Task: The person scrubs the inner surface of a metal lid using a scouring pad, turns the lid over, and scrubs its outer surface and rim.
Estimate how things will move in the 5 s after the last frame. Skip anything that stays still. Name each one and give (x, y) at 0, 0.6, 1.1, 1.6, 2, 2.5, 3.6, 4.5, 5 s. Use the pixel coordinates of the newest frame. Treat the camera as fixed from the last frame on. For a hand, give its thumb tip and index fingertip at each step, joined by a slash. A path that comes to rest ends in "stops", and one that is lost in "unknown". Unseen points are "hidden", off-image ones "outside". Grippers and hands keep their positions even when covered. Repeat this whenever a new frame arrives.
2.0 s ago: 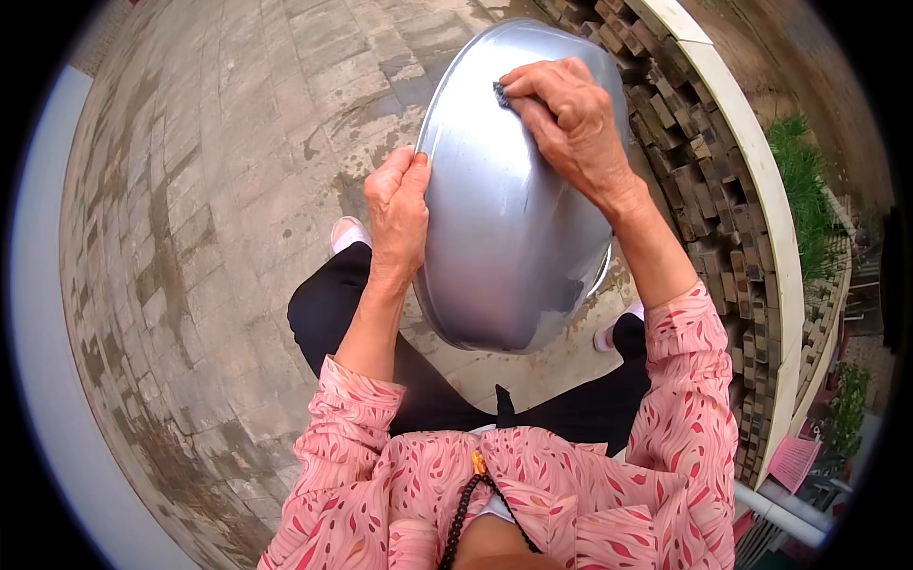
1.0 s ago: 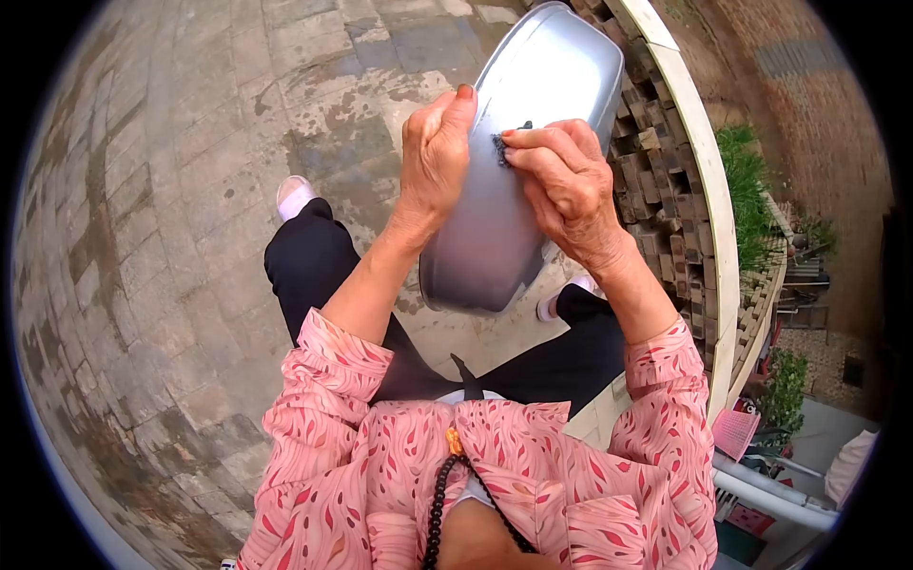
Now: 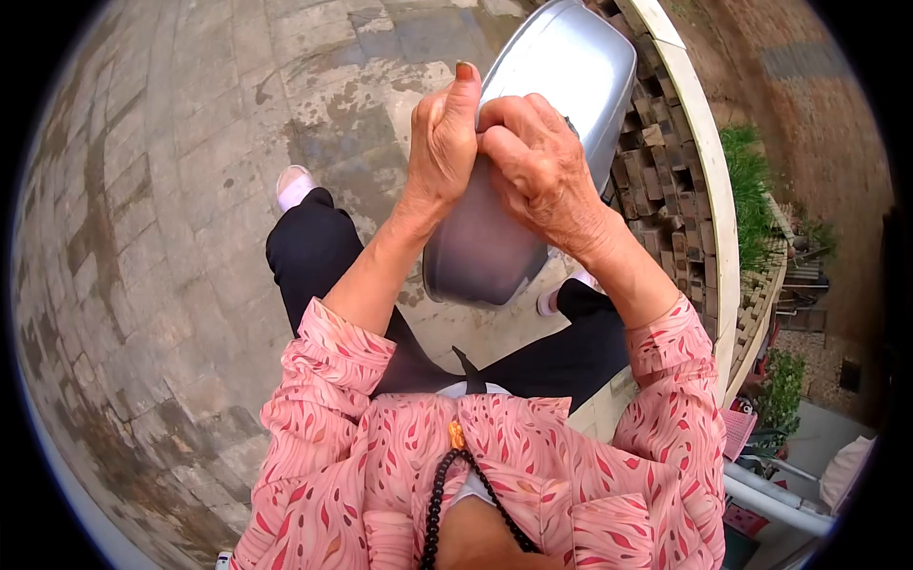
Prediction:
large metal lid with black knob: (525, 154) (518, 161) (562, 161) (598, 166) (581, 168) (588, 183) (560, 173) (570, 182) (553, 176)
steel wool scouring pad: (523, 62) (489, 123) (571, 96) (648, 89) (586, 113) (631, 63) (532, 113) (606, 72) (563, 120)
left hand: (457, 60)/(474, 113) (463, 65)/(492, 108) (520, 131)/(534, 119) (567, 141)/(576, 116) (578, 188)/(556, 158) (585, 202)/(568, 168) (559, 170)/(538, 137) (556, 167)/(544, 138) (530, 136)/(532, 136)
right hand: (491, 149)/(492, 145) (501, 140)/(505, 135) (581, 119)/(580, 106) (650, 105)/(654, 101) (596, 133)/(600, 127) (638, 77)/(640, 75) (547, 132)/(550, 129) (622, 86)/(616, 83) (578, 139)/(575, 134)

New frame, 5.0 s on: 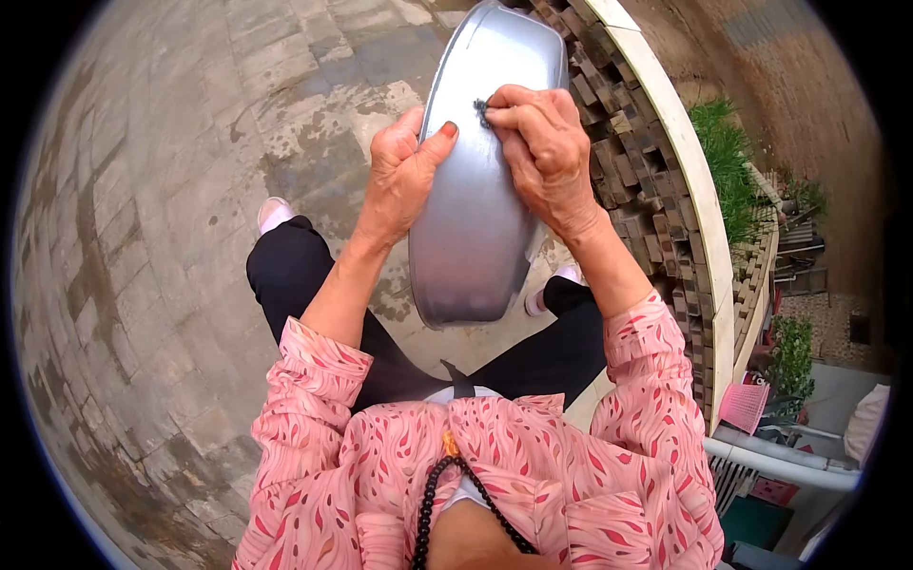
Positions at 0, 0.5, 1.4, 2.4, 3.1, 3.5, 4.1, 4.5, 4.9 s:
large metal lid with black knob: (485, 165) (485, 161) (453, 153) (506, 131) (471, 148) (472, 151) (465, 155) (459, 160) (459, 159)
steel wool scouring pad: (485, 111) (470, 140) (552, 184) (538, 16) (446, 101) (467, 71) (450, 137) (449, 91) (486, 75)
left hand: (455, 132)/(460, 132) (447, 123)/(453, 137) (347, 100)/(356, 94) (443, 73)/(445, 81) (432, 59)/(438, 89) (444, 62)/(432, 104) (431, 58)/(440, 86) (404, 119)/(420, 106) (418, 100)/(438, 96)
right hand: (504, 126)/(497, 121) (498, 146)/(490, 143) (555, 171)/(555, 166) (549, 19)/(537, 12) (458, 129)/(450, 114) (484, 75)/(479, 71) (470, 147)/(463, 143) (466, 104)/(458, 98) (503, 86)/(495, 81)

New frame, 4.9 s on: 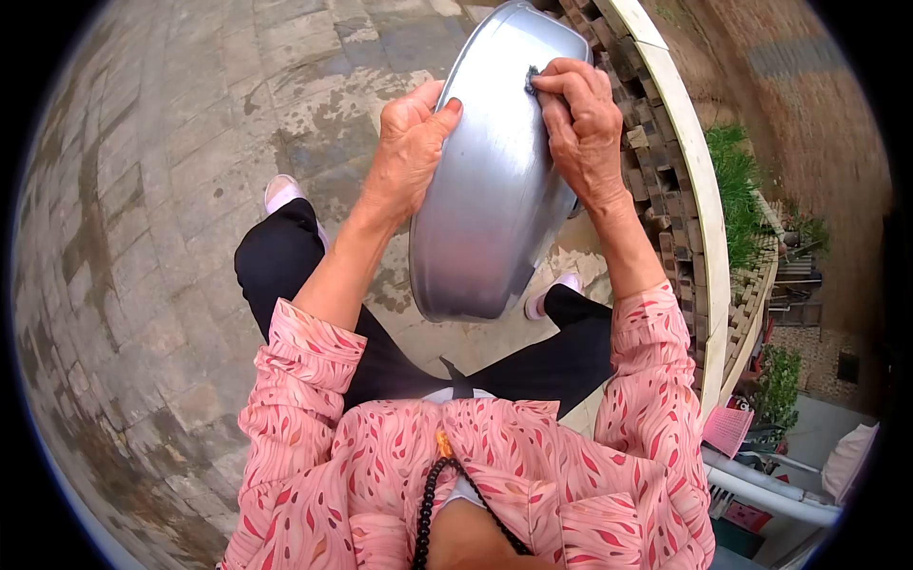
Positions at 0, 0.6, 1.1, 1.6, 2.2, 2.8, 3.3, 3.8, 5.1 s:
large metal lid with black knob: (496, 162) (488, 174) (482, 177) (476, 170) (472, 172) (479, 173) (469, 167) (432, 136) (471, 161)
steel wool scouring pad: (534, 80) (493, 158) (519, 88) (477, 145) (475, 72) (498, 84) (555, 196) (512, 249) (425, 86)
left hand: (462, 95)/(482, 93) (451, 101)/(468, 93) (443, 98)/(457, 88) (432, 98)/(450, 99) (439, 96)/(461, 108) (452, 91)/(466, 82) (393, 72)/(402, 60) (358, 63)/(354, 49) (404, 52)/(444, 74)
right hand: (549, 93)/(543, 88) (517, 168)/(509, 162) (537, 100)/(528, 93) (499, 162)/(486, 158) (491, 88)/(483, 81) (518, 93)/(507, 85) (556, 195)/(558, 186) (494, 235)/(495, 226) (442, 136)/(424, 114)

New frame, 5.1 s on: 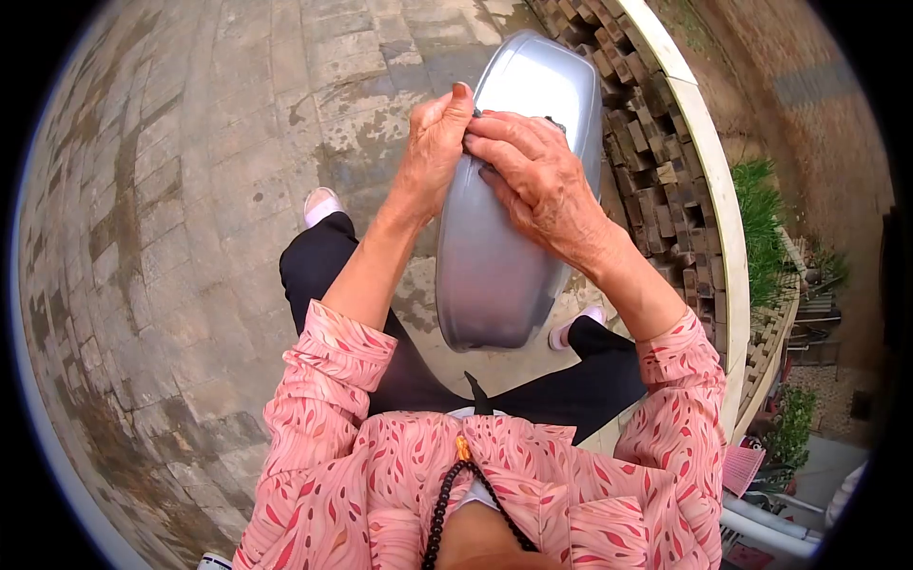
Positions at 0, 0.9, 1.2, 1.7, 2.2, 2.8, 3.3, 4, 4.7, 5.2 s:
large metal lid with black knob: (515, 191) (550, 202) (546, 201) (540, 201) (540, 199) (536, 207) (525, 206) (521, 203) (521, 210) (550, 205)
steel wool scouring pad: (479, 120) (549, 61) (543, 67) (523, 104) (538, 74) (536, 87) (506, 182) (480, 208) (540, 154) (549, 233)
left hand: (461, 86)/(494, 109) (555, 178)/(541, 139) (553, 173)/(546, 142) (540, 161)/(532, 125) (518, 145)/(528, 112) (504, 121)/(530, 118) (492, 122)/(509, 108) (479, 115)/(505, 112) (499, 133)/(512, 107) (513, 151)/(520, 118)
right hand: (491, 167)/(478, 145) (561, 71)/(557, 67) (559, 74)/(553, 69) (543, 115)/(538, 106) (555, 82)/(548, 70) (556, 98)/(550, 89) (528, 197)/(521, 188) (502, 222)/(495, 215) (559, 171)/(550, 161) (551, 257)/(556, 248)

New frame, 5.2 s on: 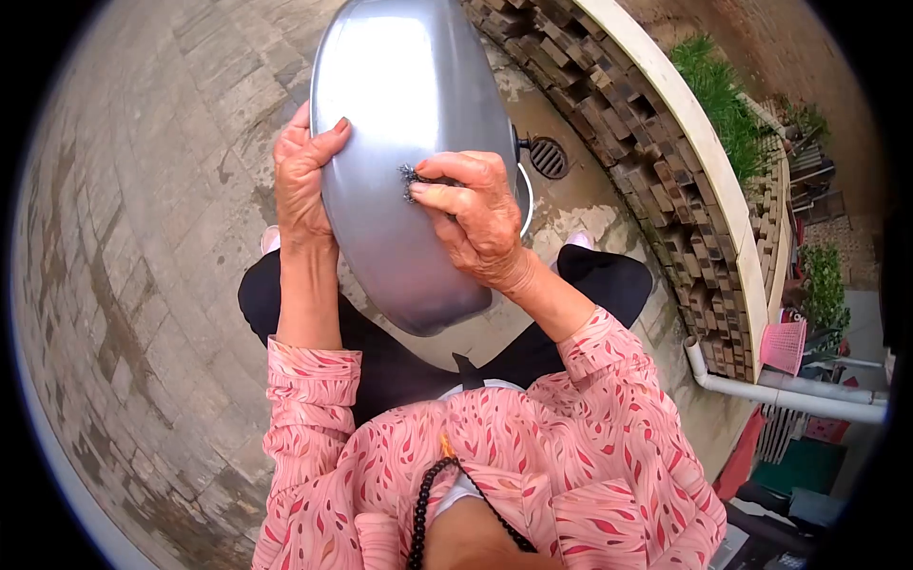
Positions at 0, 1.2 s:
large metal lid with black knob: (415, 154) (423, 95)
steel wool scouring pad: (415, 182) (530, 27)
left hand: (347, 124)/(349, 90) (344, 57)/(348, 42)
right hand: (436, 205)/(422, 194) (543, 15)/(531, 7)

